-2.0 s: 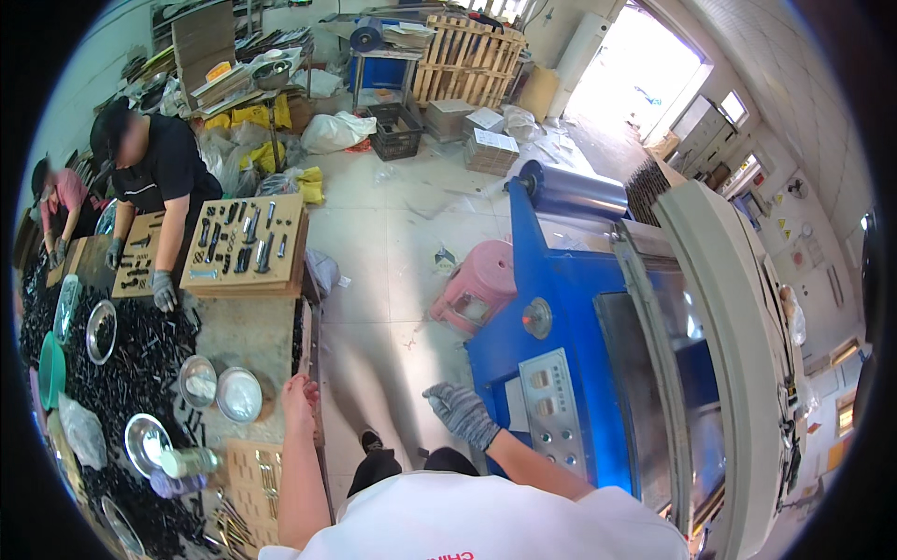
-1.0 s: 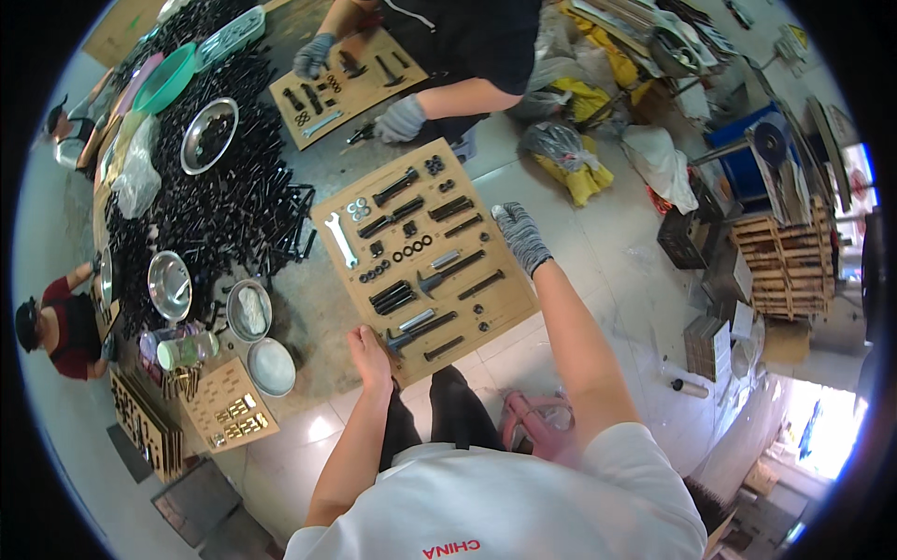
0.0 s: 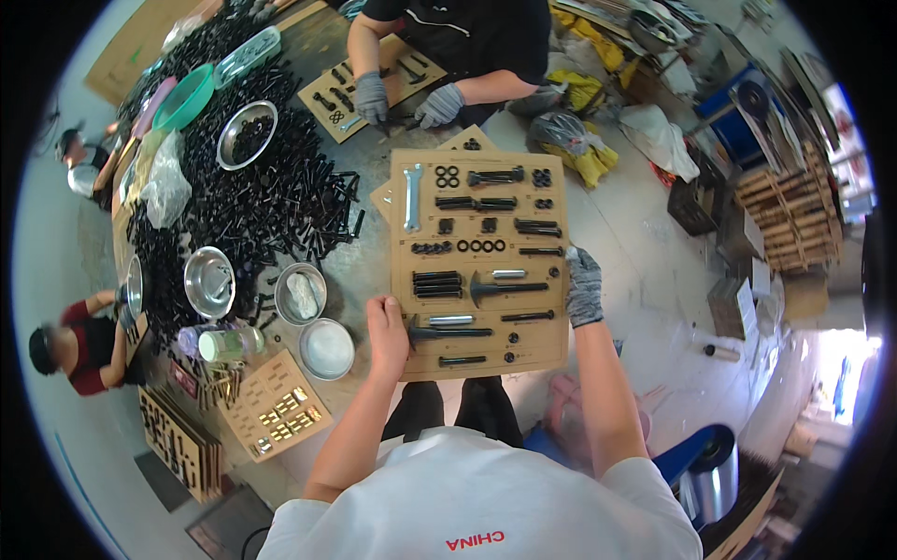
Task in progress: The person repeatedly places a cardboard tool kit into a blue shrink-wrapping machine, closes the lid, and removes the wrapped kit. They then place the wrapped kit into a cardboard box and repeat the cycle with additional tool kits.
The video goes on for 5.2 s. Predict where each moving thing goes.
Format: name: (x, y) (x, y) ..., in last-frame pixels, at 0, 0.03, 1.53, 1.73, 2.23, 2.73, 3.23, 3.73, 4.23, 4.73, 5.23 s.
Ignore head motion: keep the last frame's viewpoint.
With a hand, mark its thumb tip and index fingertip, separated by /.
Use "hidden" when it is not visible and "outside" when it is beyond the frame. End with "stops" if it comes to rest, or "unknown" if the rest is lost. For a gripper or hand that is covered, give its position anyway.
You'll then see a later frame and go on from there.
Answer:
cardboard tool kit board: (478, 263) (482, 269) outside outside outside outside outside outside outside outside outside
left hand: (389, 297)/(394, 300) (390, 299)/(394, 302) outside outside outside outside outside outside outside outside/(557, 559) outside/(575, 557)
right hand: (568, 247)/(561, 249) (573, 261)/(565, 262) outside outside outside outside outside outside outside outside outside

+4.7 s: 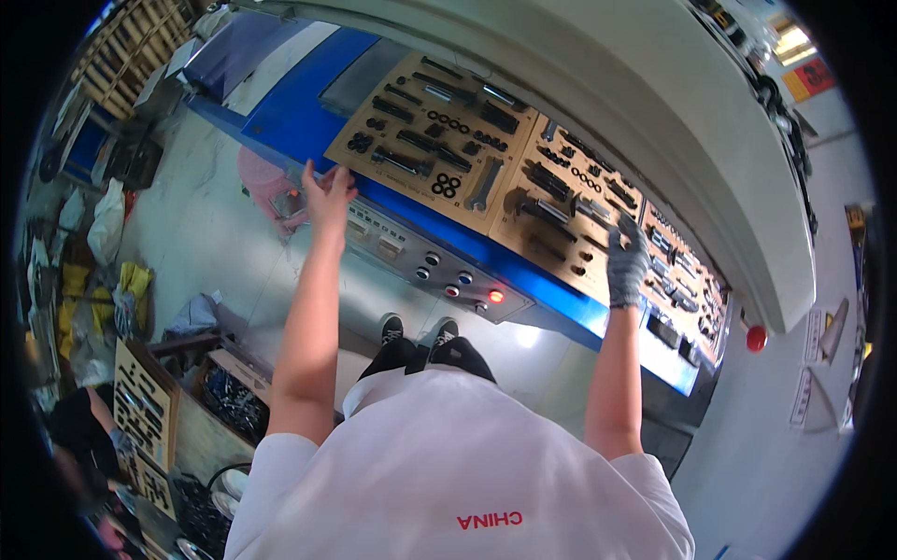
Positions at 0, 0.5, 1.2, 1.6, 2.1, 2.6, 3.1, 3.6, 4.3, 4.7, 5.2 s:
cardboard tool kit board: (572, 203) (575, 200) (567, 212) (551, 240) (564, 180) stops
film-wrapped tool kit board: (673, 269) (673, 269) (673, 269) (673, 269) (673, 269) (673, 269) (641, 258) (699, 326) (691, 358) (683, 358) (717, 379)
film-wrapped tool kit board: (711, 311) (711, 311) (711, 311) (711, 311) (711, 311) (711, 311) (689, 308) (703, 301) (712, 270) stops
black utility knife: hidden hidden hidden hidden hidden hidden hidden (624, 345) (655, 331) (642, 371) (708, 273)
clear plastic film offcut: hidden hidden hidden hidden hidden (654, 338) (624, 342) (647, 370) (665, 350) (659, 347) (691, 343)
left hand: (348, 170)/(325, 163) (352, 151)/(333, 132) (361, 146)/(339, 123) (399, 276)/(392, 262) (436, 309)/(425, 310) (600, 316)/(593, 310) (561, 285)/(555, 280) (606, 374)/(602, 372) (658, 404)/(656, 398) (655, 402)/(658, 394) (715, 407)/(716, 400)
right hand: (611, 230)/(620, 219) (613, 291)/(622, 281) (609, 286)/(617, 275) (612, 292)/(611, 286) (609, 359)/(616, 343) (667, 442)/(667, 434) (712, 367)/(713, 362) (728, 306)/(727, 301) (693, 342)/(686, 348) (680, 392)/(673, 383) (721, 292)/(717, 282)

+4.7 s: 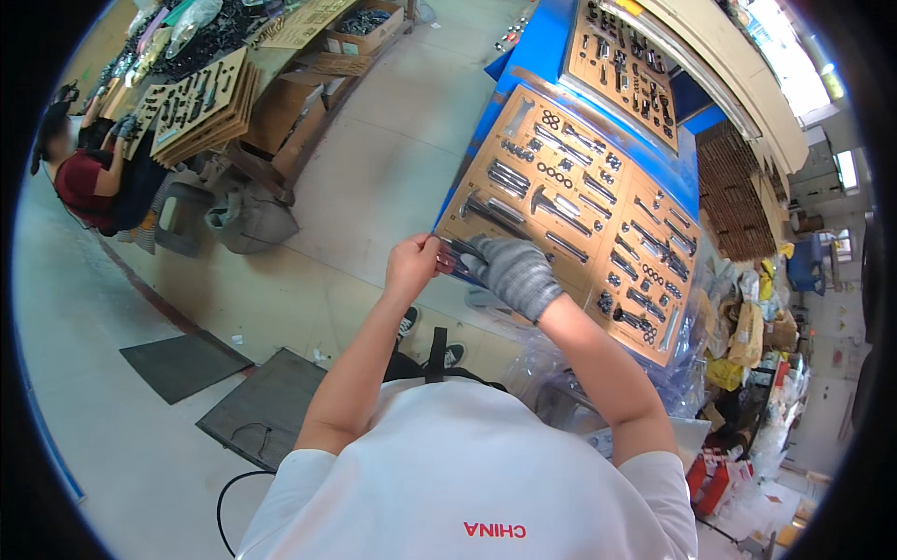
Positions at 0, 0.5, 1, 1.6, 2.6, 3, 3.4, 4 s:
film-wrapped tool kit board: (540, 189) (549, 201) (534, 198) (524, 208) (551, 195) stops
black utility knife: (467, 252) (629, 334) (667, 364) (523, 129) (626, 193) (695, 238) (684, 251) (681, 263)
clear plastic film offcut: (498, 301) (526, 334) (600, 358) hidden hidden hidden hidden hidden
clear plastic film offcut: (603, 123) (607, 132) (607, 132) (589, 152) (559, 133) (591, 150) (664, 210) (666, 240)
left hand: (434, 239)/(445, 251) (460, 308)/(471, 324) (445, 159)/(437, 159) (505, 88)/(497, 104) (513, 77)/(508, 80) (487, 71)/(481, 70) (689, 197)/(687, 187) (705, 221)/(702, 212)
right hand: (464, 259)/(476, 252) (625, 343)/(630, 337) (667, 370)/(672, 362) (543, 124)/(547, 124) (645, 190)/(644, 181) (702, 239)/(702, 232) (696, 248)/(699, 238) (701, 265)/(700, 255)

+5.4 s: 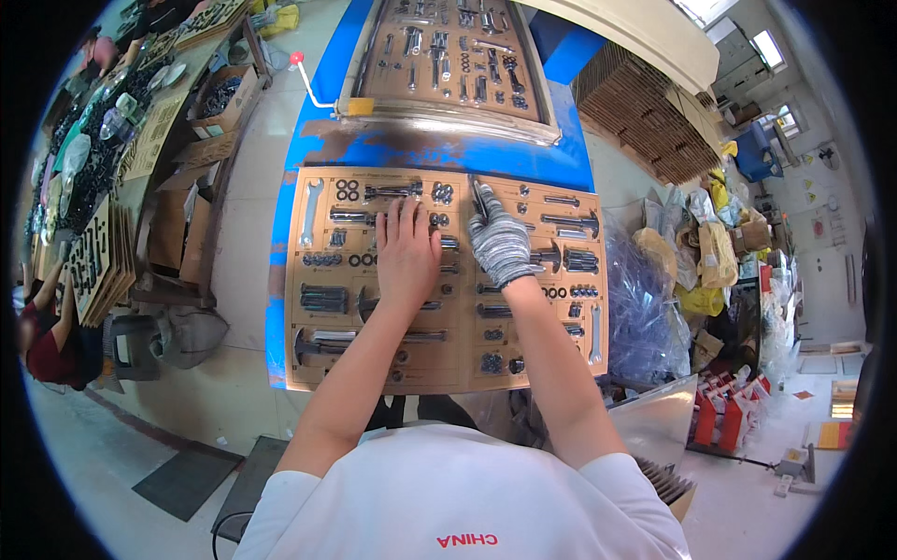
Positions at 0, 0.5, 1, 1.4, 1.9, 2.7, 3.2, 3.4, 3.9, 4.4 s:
film-wrapped tool kit board: (376, 280) (376, 280) (367, 255) (380, 245) (533, 284) (543, 293) (655, 489) (652, 524) (639, 532) (650, 539)
film-wrapped tool kit board: (540, 280) (540, 280) (540, 280) (540, 280) (540, 280) (509, 289) (634, 485) (641, 519) (629, 524) hidden
black utility knife: (479, 200) (482, 249) (485, 413) (535, 311) (607, 300) (565, 368) (705, 492) (706, 498) (690, 507) (660, 469)
left hand: (436, 233)/(425, 209) (438, 232)/(424, 207) (319, 219)/(308, 205) (341, 143)/(356, 140) (437, 265)/(430, 258) (536, 160)/(524, 166) (608, 444)/(597, 445) (612, 535)/(598, 541) (607, 558)/(582, 558) (524, 474)/(518, 470)
right hand: (478, 219)/(485, 187) (476, 261)/(479, 236) (481, 435)/(490, 406) (523, 331)/(520, 330) (590, 307)/(588, 306) (546, 365)/(546, 364) (691, 498)/(686, 503) (694, 503)/(692, 505) (681, 509)/(677, 512) (644, 477)/(649, 468)

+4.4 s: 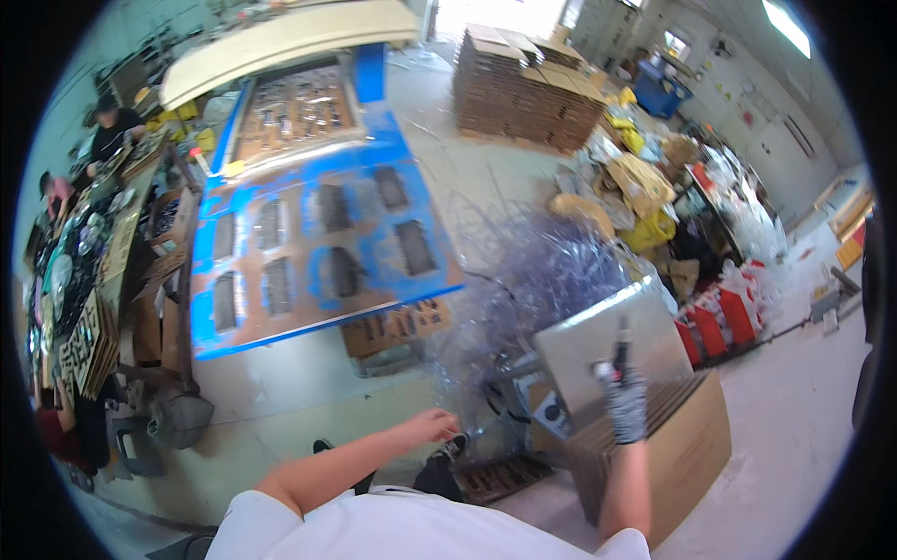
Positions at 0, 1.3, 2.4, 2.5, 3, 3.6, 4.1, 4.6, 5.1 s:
cardboard tool kit board: (294, 123) (294, 123) hidden hidden hidden (274, 176) (281, 238) (280, 261) (254, 245)
cardboard tool kit board: (297, 88) (297, 88) hidden hidden hidden hidden (279, 157) (282, 191) (290, 203)
black utility knife: (621, 353) (284, 229) hidden hidden hidden (294, 239) (321, 348) (412, 303) (418, 170)
left hand: (455, 419)/(457, 423) (197, 193)/(208, 195) (240, 97)/(257, 101) (242, 85)/(258, 89) (265, 23)/(278, 26) (244, 174)/(250, 178) (236, 216)/(244, 225) (231, 190)/(233, 206) (243, 198)/(244, 207)
right hand: (605, 370)/(608, 361) (270, 236)/(276, 240) (294, 184)/(305, 186) (292, 181)/(302, 183) (285, 181)/(294, 180) (282, 236)/(285, 243) (297, 337)/(303, 348) (384, 316)/(407, 314) (400, 177)/(418, 188)

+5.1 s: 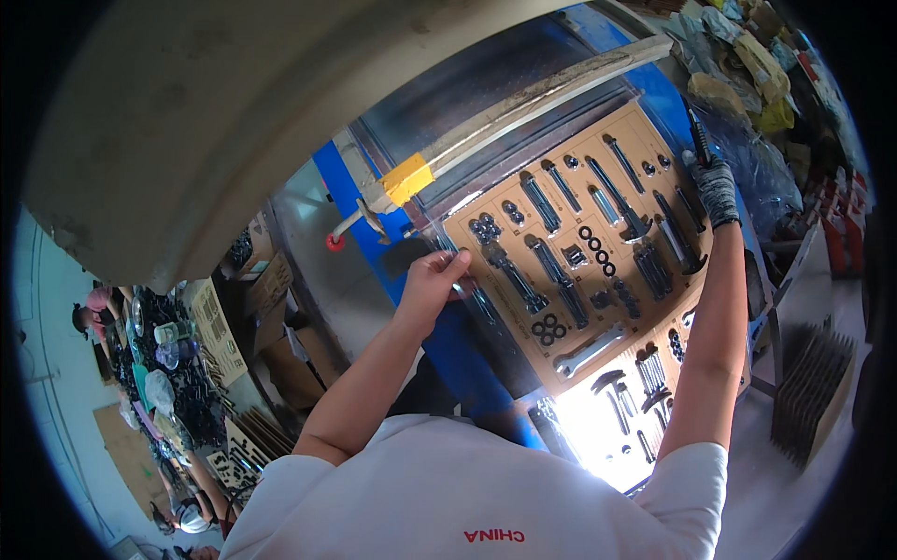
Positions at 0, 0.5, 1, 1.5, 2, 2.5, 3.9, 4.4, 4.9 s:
cardboard tool kit board: (638, 399) (603, 412) (603, 412) (603, 412) (603, 412) (603, 412) hidden hidden hidden
black utility knife: (698, 140) (685, 126) (531, 160) (508, 188) (482, 221) (453, 257) hidden hidden hidden
film clamp frame with red-knobbed lever: (491, 98) (478, 113) (451, 201) (423, 219) (400, 234) (416, 91) (416, 91) hidden hidden
left hand: (467, 254)/(472, 265) (287, 195)/(290, 185) (329, 174)/(333, 178) (328, 173)/(333, 188) (329, 169)/(338, 187) (317, 161)/(324, 159) (301, 483)/(308, 482) (316, 476)/(321, 471) (310, 485)/(317, 479)
right hand: (682, 152)/(695, 161) (678, 121)/(679, 119) (516, 152)/(534, 144) (531, 195)/(533, 177) (638, 125)/(636, 129) (451, 280)/(463, 249) (233, 375)/(232, 375) (241, 434)/(244, 430) (242, 435)/(245, 433)

